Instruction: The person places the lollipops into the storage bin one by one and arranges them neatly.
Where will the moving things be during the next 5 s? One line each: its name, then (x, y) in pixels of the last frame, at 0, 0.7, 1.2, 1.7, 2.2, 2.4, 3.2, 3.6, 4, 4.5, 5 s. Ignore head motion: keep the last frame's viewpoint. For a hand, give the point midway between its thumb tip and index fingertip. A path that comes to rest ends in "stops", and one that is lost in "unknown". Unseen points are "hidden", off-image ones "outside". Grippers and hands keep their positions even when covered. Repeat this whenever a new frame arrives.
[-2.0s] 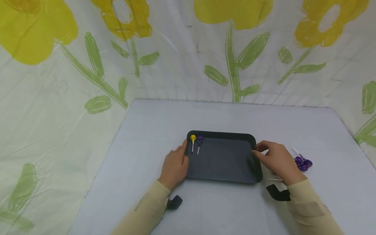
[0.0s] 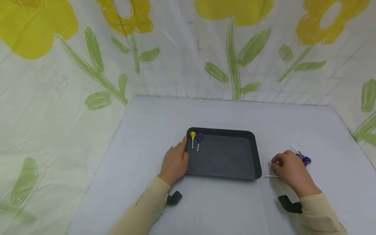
red lollipop: hidden (276, 167) (277, 162) (276, 154) (273, 150) (272, 147) (264, 144) (260, 143) (257, 140) (250, 139) (241, 138)
right hand: (271, 165) (272, 167) (271, 163) (273, 156) (268, 151) (267, 148) (260, 144) (255, 142) (252, 140) (246, 139) (237, 138)

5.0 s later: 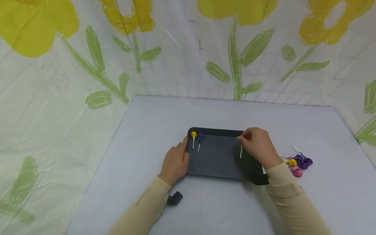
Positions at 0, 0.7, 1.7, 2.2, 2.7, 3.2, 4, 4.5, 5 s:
red lollipop: (242, 139) (233, 137) (224, 137) (220, 137) (213, 137) (209, 136) stops
right hand: (238, 139) (229, 136) (220, 137) (215, 136) (210, 137) (207, 136) (206, 136) (207, 135) (210, 134)

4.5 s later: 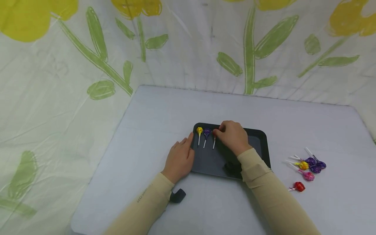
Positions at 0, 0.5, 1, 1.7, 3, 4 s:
right hand: (214, 132) (217, 132) (220, 132) (223, 134) (234, 138) (244, 146)

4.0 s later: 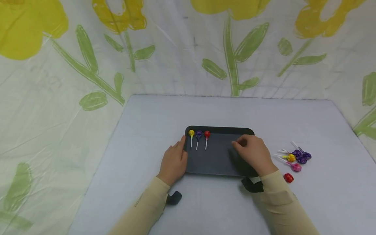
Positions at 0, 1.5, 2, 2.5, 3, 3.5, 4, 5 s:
right hand: (232, 144) (250, 157) (255, 161) (268, 164) (280, 168) (284, 173) (284, 175) (285, 172)

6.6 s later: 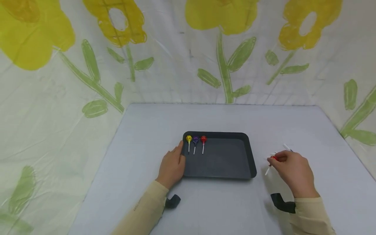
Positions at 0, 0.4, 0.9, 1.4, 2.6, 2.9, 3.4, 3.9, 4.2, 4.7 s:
red lollipop: (273, 160) (265, 156) (257, 154) (250, 152) (236, 146) (233, 144) (229, 142) (225, 138) (223, 138) (220, 138)
right hand: (268, 160) (261, 156) (252, 154) (245, 151) (232, 145) (230, 142) (225, 140) (221, 139) (219, 138) (217, 138)

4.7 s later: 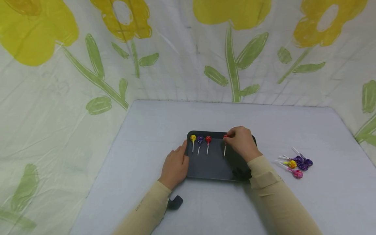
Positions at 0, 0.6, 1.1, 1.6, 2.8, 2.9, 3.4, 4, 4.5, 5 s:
red lollipop: (226, 139) (223, 138) (219, 138) (217, 139) (214, 140) stops
right hand: (222, 139) (219, 138) (216, 138) (215, 139) (213, 139) (213, 139) (212, 139) (212, 139) (217, 138) (221, 138)

